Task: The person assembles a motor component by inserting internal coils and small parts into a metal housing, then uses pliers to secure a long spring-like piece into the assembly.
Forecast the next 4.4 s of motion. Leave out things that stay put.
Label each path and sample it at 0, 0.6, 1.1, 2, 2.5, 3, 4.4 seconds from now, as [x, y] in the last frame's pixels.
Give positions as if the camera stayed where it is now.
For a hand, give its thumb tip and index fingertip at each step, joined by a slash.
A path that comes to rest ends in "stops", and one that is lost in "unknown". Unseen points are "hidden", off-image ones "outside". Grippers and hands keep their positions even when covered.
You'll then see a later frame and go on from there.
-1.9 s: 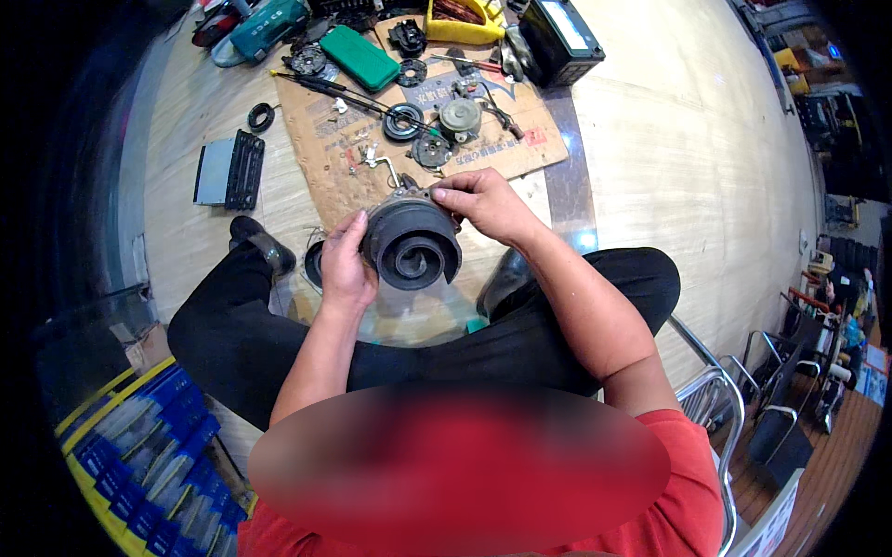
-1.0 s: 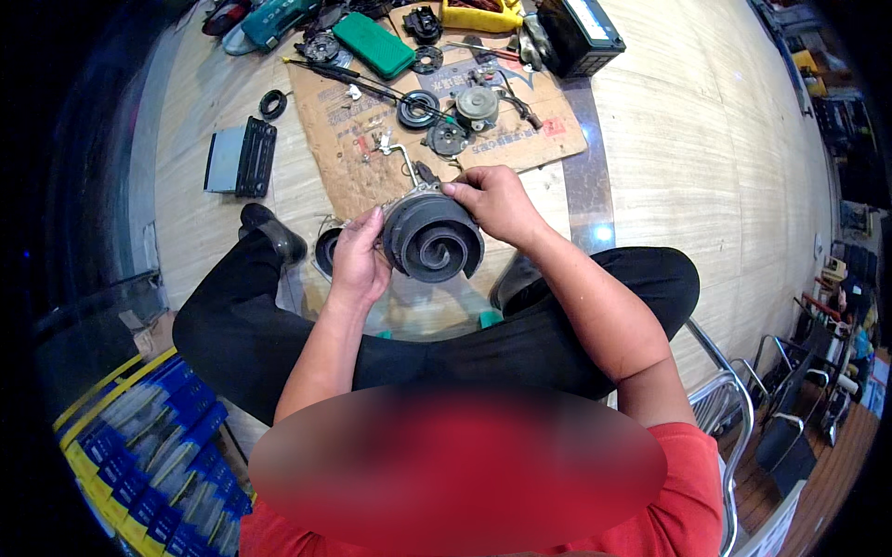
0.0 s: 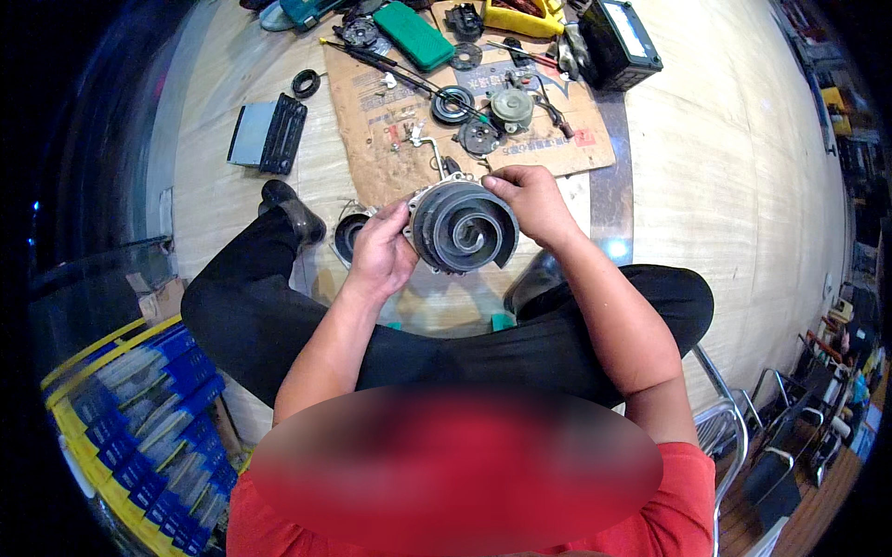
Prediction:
metal housing with dark spiral scroll: [461, 226] [458, 225] [465, 213] [449, 214] [463, 188] [444, 198] [382, 164]
left hand: [403, 201]/[432, 189] [397, 196]/[425, 191] [391, 198]/[427, 183] [388, 193]/[414, 180] [391, 194]/[411, 172] [376, 190]/[397, 179] [326, 176]/[372, 146]
right hand: [486, 182]/[487, 184] [482, 185]/[481, 186] [490, 163]/[478, 171] [483, 166]/[470, 174] [499, 159]/[476, 154] [491, 158]/[473, 162] [438, 168]/[434, 151]

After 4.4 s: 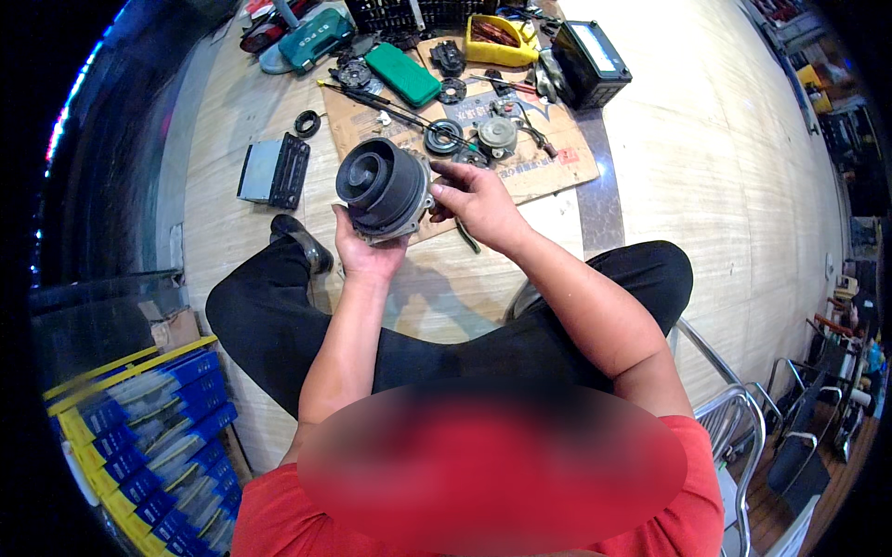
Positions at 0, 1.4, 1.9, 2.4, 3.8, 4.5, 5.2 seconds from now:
metal housing with dark spiral scroll: [383, 188] [383, 191] [391, 208] [397, 221] [426, 236] [428, 218] [427, 205]
left hand: [334, 201]/[374, 174] [327, 196]/[369, 172] [337, 197]/[376, 177] [333, 199]/[379, 183] [361, 208]/[400, 197] [368, 201]/[414, 187] [376, 211]/[415, 188]
right hand: [432, 187]/[428, 174] [438, 211]/[439, 209] [445, 184]/[437, 193] [454, 195]/[447, 205] [453, 184]/[452, 214] [471, 169]/[459, 204] [428, 236]/[425, 170]

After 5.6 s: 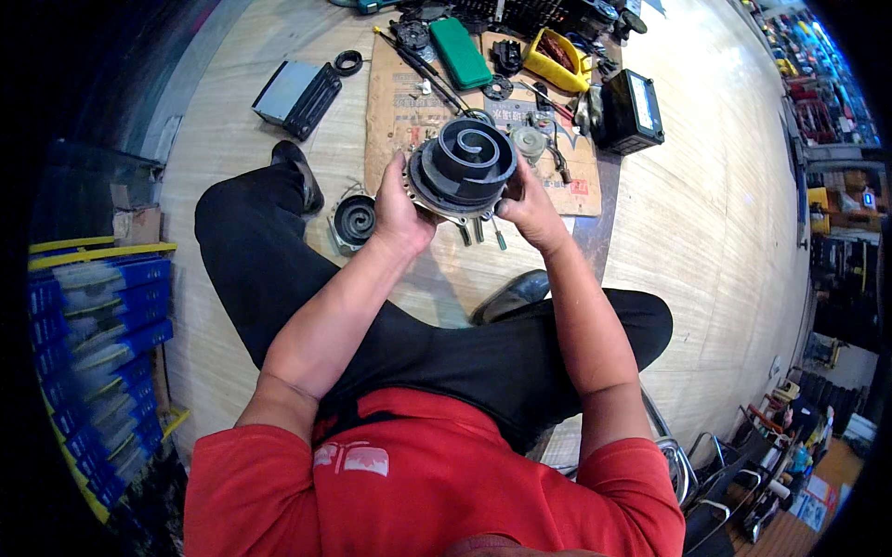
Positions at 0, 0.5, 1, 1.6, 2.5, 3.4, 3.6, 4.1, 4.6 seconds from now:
metal housing with dark spiral scroll: [461, 170] [459, 167] [450, 167] [462, 154] [443, 197] [432, 198] [434, 203] [432, 208] [438, 210]
left hand: [399, 155]/[438, 146] [395, 149]/[427, 135] [384, 147]/[420, 134] [394, 149]/[426, 130] [391, 153]/[441, 157] [376, 157]/[434, 160] [376, 158]/[429, 160] [373, 161]/[427, 164] [381, 165]/[436, 171]
right hand: [493, 212]/[502, 138] [461, 221]/[460, 192] [444, 225]/[464, 177] [473, 227]/[496, 178] [501, 191]/[465, 191] [489, 184]/[480, 186] [490, 184]/[483, 189] [486, 175]/[479, 194] [484, 174]/[472, 183]

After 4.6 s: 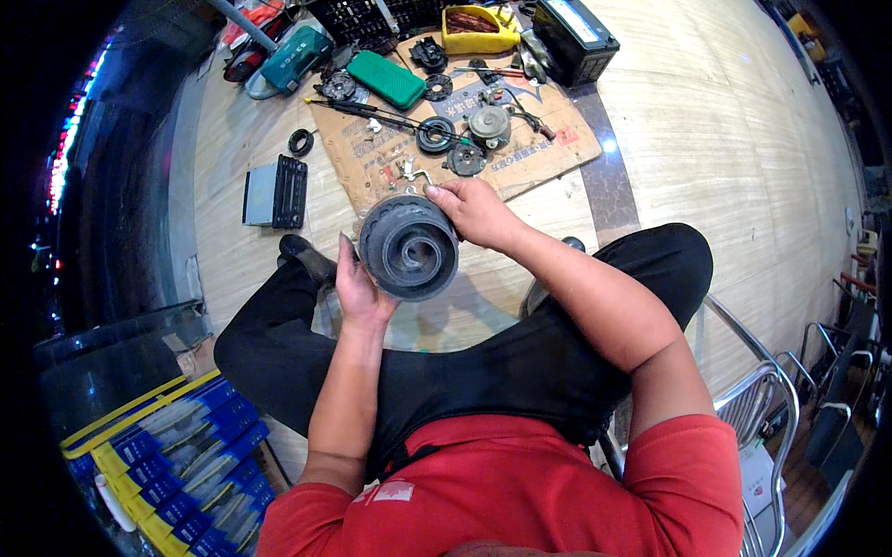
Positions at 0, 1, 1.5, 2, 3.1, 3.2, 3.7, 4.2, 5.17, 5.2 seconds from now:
metal housing with dark spiral scroll: [407, 246] [416, 211] [418, 204] [418, 206] [382, 200] [366, 214] [347, 231] [360, 237] [382, 232] [382, 232]
left hand: [336, 235]/[387, 212] [365, 229]/[408, 204] [371, 228]/[405, 206] [369, 228]/[403, 208] [304, 225]/[350, 181] [304, 244]/[346, 193] [313, 241]/[335, 208] [315, 247]/[334, 222] [318, 238]/[356, 204] [318, 238]/[357, 204]
right hand: [428, 192]/[429, 203] [440, 176]/[437, 195] [440, 175]/[433, 190] [444, 186]/[439, 201] [428, 184]/[404, 198] [416, 201]/[395, 214] [501, 226]/[519, 227] [498, 239]/[502, 227] [429, 212]/[431, 215] [427, 213]/[429, 216]

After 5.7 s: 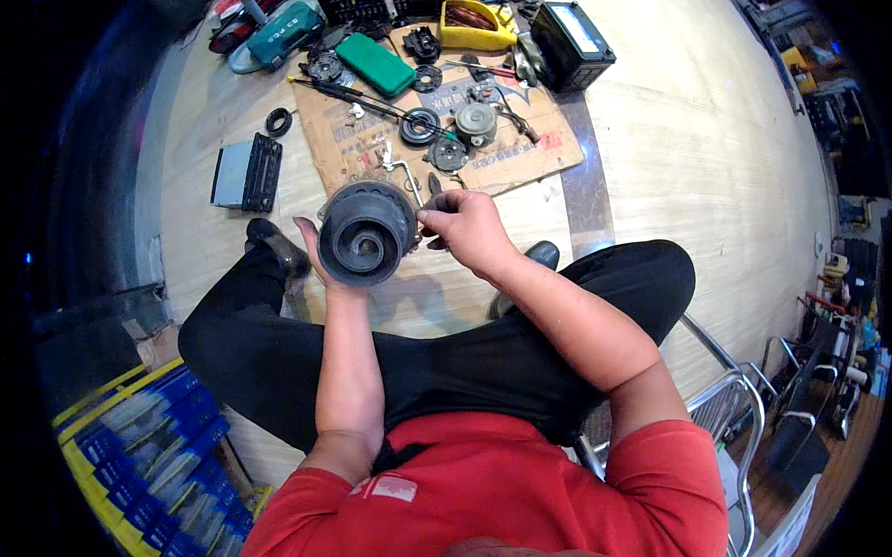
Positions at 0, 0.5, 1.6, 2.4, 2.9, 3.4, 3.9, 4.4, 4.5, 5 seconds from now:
metal housing with dark spiral scroll: [368, 233] [373, 231] [395, 240] [409, 227] [409, 216] [403, 221] [407, 215] [412, 210] [409, 211] [385, 205]
left hand: [296, 223]/[354, 186] [304, 218]/[364, 184] [337, 216]/[371, 198] [338, 213]/[369, 194] [344, 216]/[371, 191] [346, 209]/[374, 192] [357, 204]/[382, 190] [359, 201]/[384, 186] [360, 202]/[384, 187] [341, 207]/[363, 182]
right hand: [420, 214]/[425, 215] [428, 214]/[441, 217] [421, 189]/[424, 197] [435, 179]/[430, 193] [440, 172]/[434, 186] [437, 179]/[435, 193] [436, 173]/[433, 192] [441, 174]/[433, 191] [441, 175]/[433, 192] [428, 185]/[424, 199]

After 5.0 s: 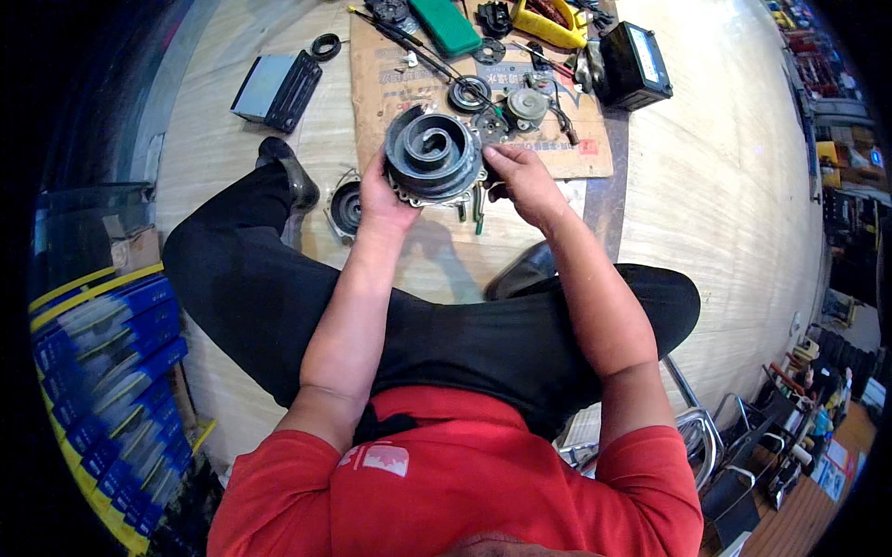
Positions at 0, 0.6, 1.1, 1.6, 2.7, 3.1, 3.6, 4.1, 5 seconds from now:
metal housing with dark spiral scroll: [432, 156] [408, 149] [401, 151] [409, 154] [393, 165] [399, 174] [422, 182] [439, 167] [395, 167]
left hand: [386, 144]/[415, 126] [352, 144]/[385, 119] [355, 147]/[381, 124] [362, 146]/[389, 125] [353, 148]/[399, 125] [361, 149]/[398, 133] [379, 153]/[418, 143] [372, 133]/[425, 121] [352, 144]/[389, 121]
right hand: [484, 149]/[473, 162] [466, 178]/[460, 185] [469, 172]/[460, 175] [473, 167]/[468, 175] [470, 172]/[462, 170] [478, 172]/[472, 176] [490, 167]/[483, 157] [507, 154]/[488, 140] [472, 183]/[465, 163]

